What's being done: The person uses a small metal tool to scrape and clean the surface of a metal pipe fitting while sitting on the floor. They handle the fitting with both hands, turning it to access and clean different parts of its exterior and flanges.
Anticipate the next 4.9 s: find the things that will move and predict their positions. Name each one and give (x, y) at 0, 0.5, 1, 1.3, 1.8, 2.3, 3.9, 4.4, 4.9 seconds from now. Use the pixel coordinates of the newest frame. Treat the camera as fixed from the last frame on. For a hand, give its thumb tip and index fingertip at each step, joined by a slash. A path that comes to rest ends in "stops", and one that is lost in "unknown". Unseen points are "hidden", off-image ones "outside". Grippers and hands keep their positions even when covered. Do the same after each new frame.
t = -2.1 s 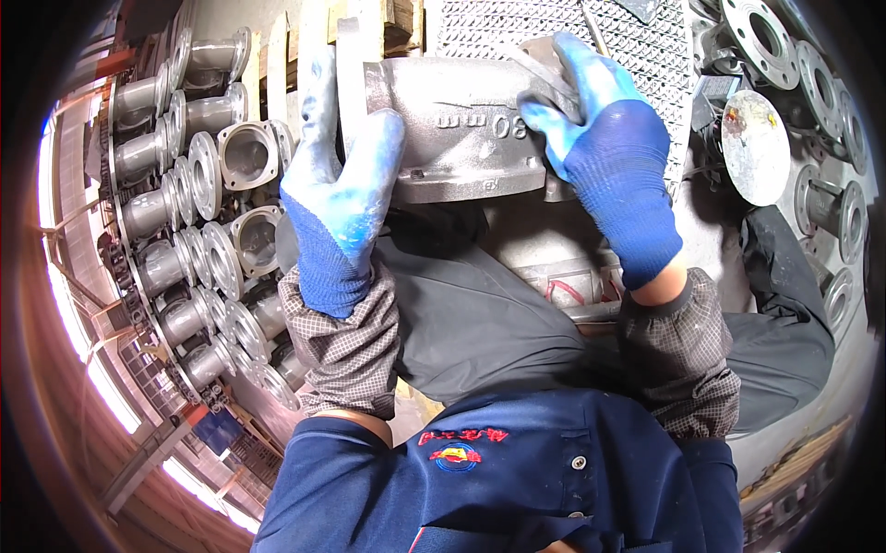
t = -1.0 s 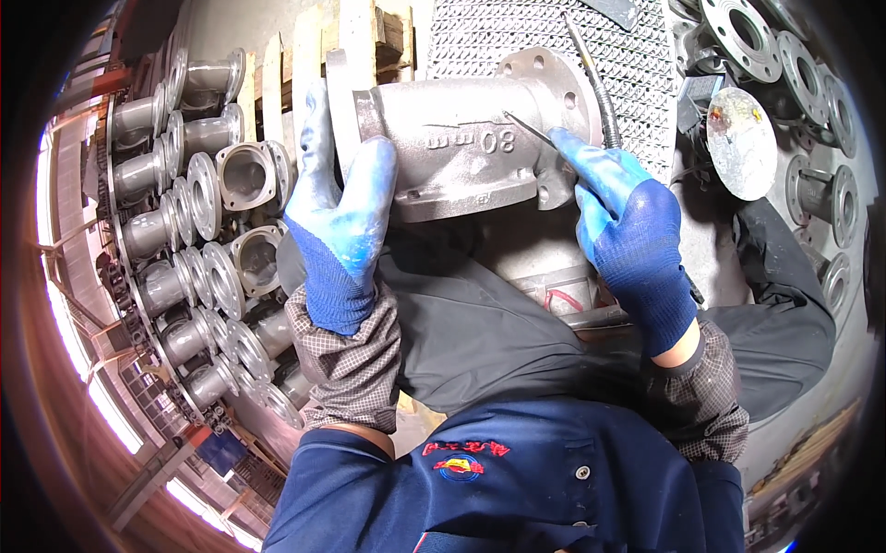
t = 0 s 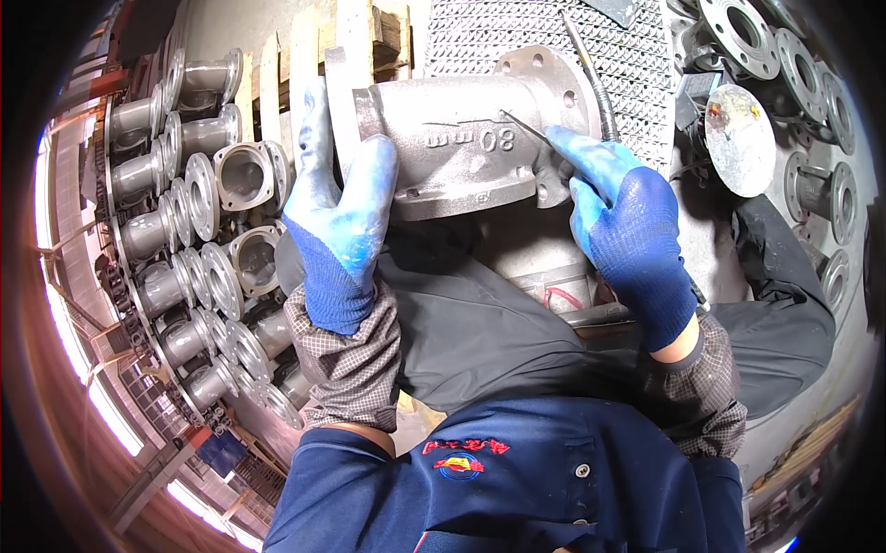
flat pointed metal scraper: (534, 133) (552, 78) (625, 91) (606, 228) (522, 147) (512, 142) (504, 145) (513, 139) (517, 91)
right hand: (594, 181)/(561, 136) (544, 104)/(569, 59) (619, 145)/(612, 111) (612, 264)/(594, 232) (570, 196)/(543, 147) (559, 189)/(534, 145) (546, 190)/(522, 140) (555, 186)/(535, 137) (565, 146)/(541, 93)

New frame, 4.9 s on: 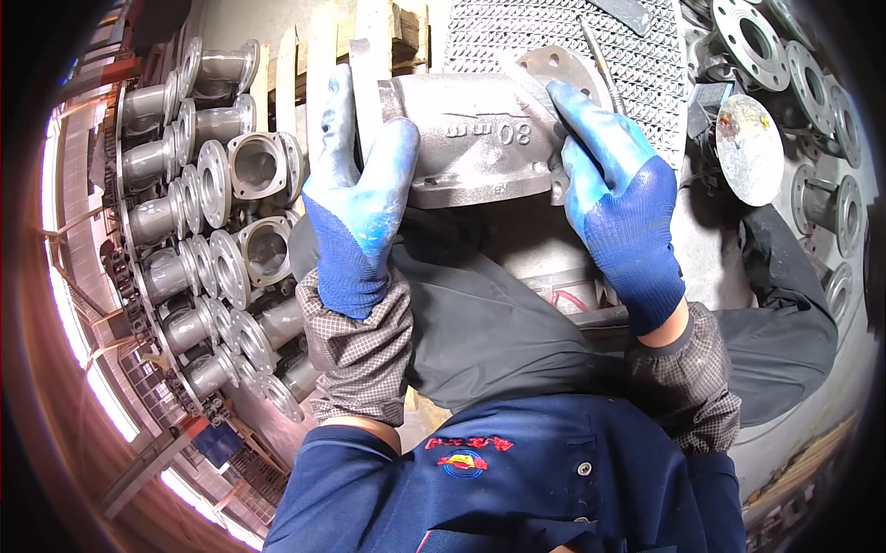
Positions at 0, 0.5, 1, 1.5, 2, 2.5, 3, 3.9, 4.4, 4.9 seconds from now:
silver flanged pipe fitting marked 80 mm: (480, 129) (479, 129) (479, 129) (473, 108) stops
flat pointed metal scraper: (537, 91) (511, 131) (579, 107) (541, 125) (531, 129) (523, 127) (543, 131) (535, 132) stops
left hand: (405, 135)/(346, 88) (394, 130)/(346, 96) (400, 136)/(370, 86) (388, 102)/(378, 57) (388, 121)/(391, 78) (391, 114)/(398, 74) (392, 113)/(397, 75) (397, 113)/(400, 73) stops
right hand: (581, 146)/(560, 94) (555, 174)/(529, 129) (616, 169)/(603, 119) (591, 175)/(564, 129) (583, 175)/(553, 131) (565, 188)/(545, 142) (591, 189)/(566, 142) (589, 178)/(563, 132) (583, 172)/(560, 128) (582, 169)/(561, 128)

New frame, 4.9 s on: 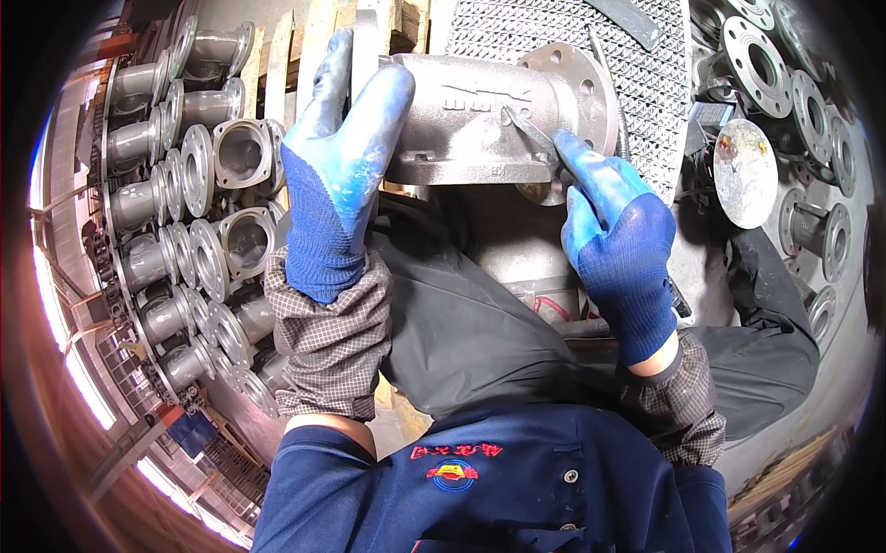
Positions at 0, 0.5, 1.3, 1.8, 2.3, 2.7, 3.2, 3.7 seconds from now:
flat pointed metal scraper: (539, 140) (538, 138) (564, 126) (547, 121) (557, 102) (563, 106) (535, 141) (535, 140)
left hand: (399, 113)/(409, 72) (393, 109)/(403, 69) (405, 103)/(403, 57) (419, 107)/(385, 43) (416, 102)/(405, 60) (403, 116)/(399, 70) (389, 113)/(400, 76) (384, 116)/(395, 75)
right hand: (583, 183)/(566, 140) (583, 184)/(564, 141) (617, 178)/(586, 129) (638, 157)/(580, 115) (624, 116)/(590, 100) (643, 149)/(599, 98) (579, 194)/(561, 146) (582, 191)/(565, 144)

